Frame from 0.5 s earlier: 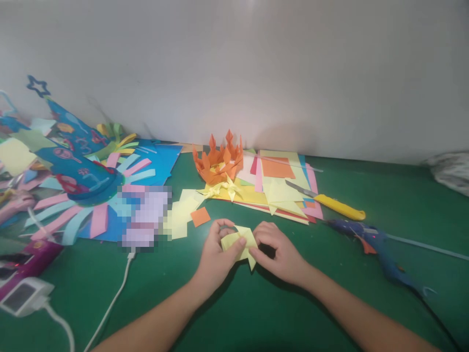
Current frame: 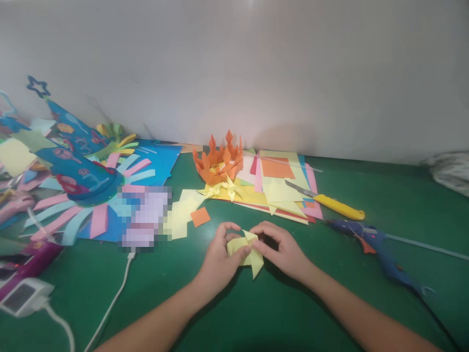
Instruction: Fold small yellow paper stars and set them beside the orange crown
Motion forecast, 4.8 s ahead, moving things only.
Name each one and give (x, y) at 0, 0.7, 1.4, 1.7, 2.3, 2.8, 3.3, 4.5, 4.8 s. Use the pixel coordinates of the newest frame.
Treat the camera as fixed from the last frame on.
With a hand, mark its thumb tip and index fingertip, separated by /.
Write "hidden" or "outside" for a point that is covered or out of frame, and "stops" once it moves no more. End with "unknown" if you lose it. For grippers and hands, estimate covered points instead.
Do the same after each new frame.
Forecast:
left hand: (250, 246)/(239, 233) (245, 241)/(238, 232) (247, 245)/(238, 231) (246, 245)/(237, 232) (245, 239)/(237, 231) (242, 240)/(238, 232) (243, 240)/(240, 239) (247, 255)/(242, 233) (247, 254)/(242, 232)

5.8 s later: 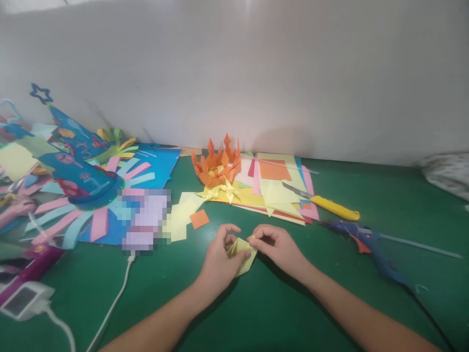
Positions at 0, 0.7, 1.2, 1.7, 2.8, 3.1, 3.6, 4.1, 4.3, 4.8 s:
folded yellow paper: (243, 254) (244, 250) (240, 252) (237, 249) (238, 256) (238, 256) (232, 245) (245, 254) (246, 260) (242, 256)
left hand: (248, 251)/(239, 234) (245, 252)/(239, 236) (247, 247)/(236, 233) (243, 247)/(229, 236) (244, 250)/(233, 237) (245, 251)/(233, 238) (242, 237)/(224, 228) (250, 249)/(241, 232) (248, 243)/(240, 242) (243, 240)/(239, 242)

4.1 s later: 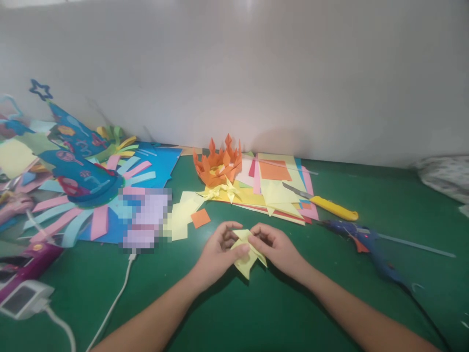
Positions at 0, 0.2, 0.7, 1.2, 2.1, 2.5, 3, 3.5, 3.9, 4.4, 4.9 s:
folded yellow paper: (247, 252) (248, 258) (244, 254) (245, 252) (250, 264) (243, 246) (245, 235) (242, 237) (241, 235) (239, 237) (243, 241)
left hand: (252, 247)/(243, 230) (250, 242)/(242, 241) (245, 239)/(241, 241) (241, 236)/(238, 242) (243, 249)/(230, 261) (239, 233)/(231, 249) (243, 236)/(242, 239) (233, 228)/(237, 229) (235, 236)/(240, 227) (236, 237)/(235, 227) (234, 233)/(237, 231)
right hand: (247, 237)/(251, 244) (246, 242)/(249, 247) (247, 240)/(254, 248) (250, 233)/(245, 240) (248, 242)/(244, 250) (265, 220)/(261, 219) (250, 244)/(250, 235) (250, 242)/(248, 240) (250, 242)/(252, 237) (252, 242)/(242, 233) (255, 239)/(246, 240)

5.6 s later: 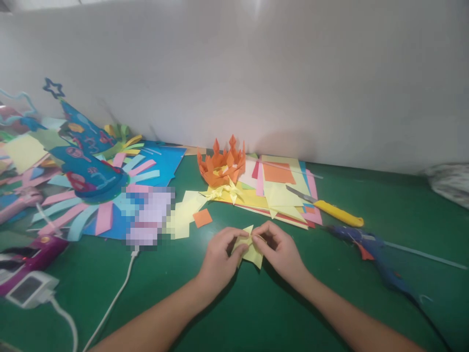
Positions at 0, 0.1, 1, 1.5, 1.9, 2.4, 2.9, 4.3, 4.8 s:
folded yellow paper: (249, 248) (249, 248) (248, 248) (248, 247) (244, 243) (247, 249) (249, 246) (248, 243) (238, 231)
left hand: (245, 244)/(249, 237) (244, 244)/(249, 237) (247, 246)/(242, 234) (248, 244)/(245, 233) (245, 244)/(237, 229) (243, 251)/(241, 236) (246, 246)/(240, 232) (244, 237)/(244, 246) (239, 227)/(239, 231)
right hand: (253, 235)/(254, 239) (254, 235)/(254, 239) (254, 238)/(253, 243) (256, 238)/(254, 241) (253, 242)/(251, 236) (254, 245)/(257, 235) (256, 239)/(257, 231) (251, 236)/(255, 228) (250, 246)/(247, 227)

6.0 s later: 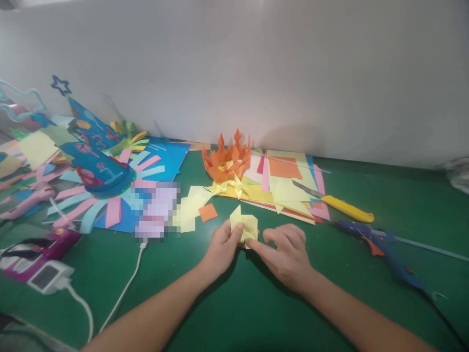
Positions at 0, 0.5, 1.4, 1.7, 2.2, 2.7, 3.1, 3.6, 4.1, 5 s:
folded yellow paper: (244, 226) (247, 228) (247, 229) (248, 229) (247, 231) (242, 226) (248, 228) (249, 227) (244, 228) (245, 239)
left hand: (245, 223)/(248, 231) (248, 229)/(251, 230) (249, 230)/(249, 233) (249, 230)/(250, 231) (249, 230)/(251, 230) (245, 224)/(246, 223) (253, 231)/(247, 228) (254, 232)/(249, 228) (251, 228)/(244, 224) (248, 229)/(245, 232)
right hand: (260, 241)/(246, 244) (259, 242)/(248, 246) (258, 238)/(252, 239) (256, 239)/(253, 241) (256, 240)/(255, 243) (257, 232)/(253, 231) (253, 234)/(253, 242) (252, 232)/(266, 244) (253, 238)/(255, 245) (257, 236)/(261, 244)

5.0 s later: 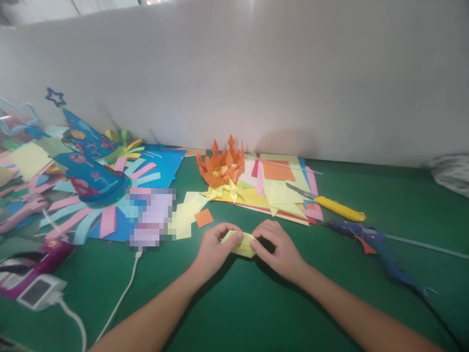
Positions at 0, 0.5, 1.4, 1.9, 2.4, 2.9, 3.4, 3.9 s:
folded yellow paper: (240, 243) (243, 242) (249, 241) (248, 239) (251, 237) (245, 237) (247, 239) (244, 241)
left hand: (243, 233)/(240, 237) (241, 230)/(236, 237) (243, 231)/(247, 231) (242, 229)/(246, 226) (241, 230)/(245, 226) (238, 237)/(241, 235) (244, 254)/(245, 258) (242, 252)/(237, 251)
right hand: (252, 239)/(256, 247) (255, 233)/(262, 244) (257, 229)/(259, 236) (259, 226)/(258, 233) (261, 223)/(258, 228) (256, 233)/(253, 238) (257, 242)/(243, 244) (253, 238)/(251, 245)

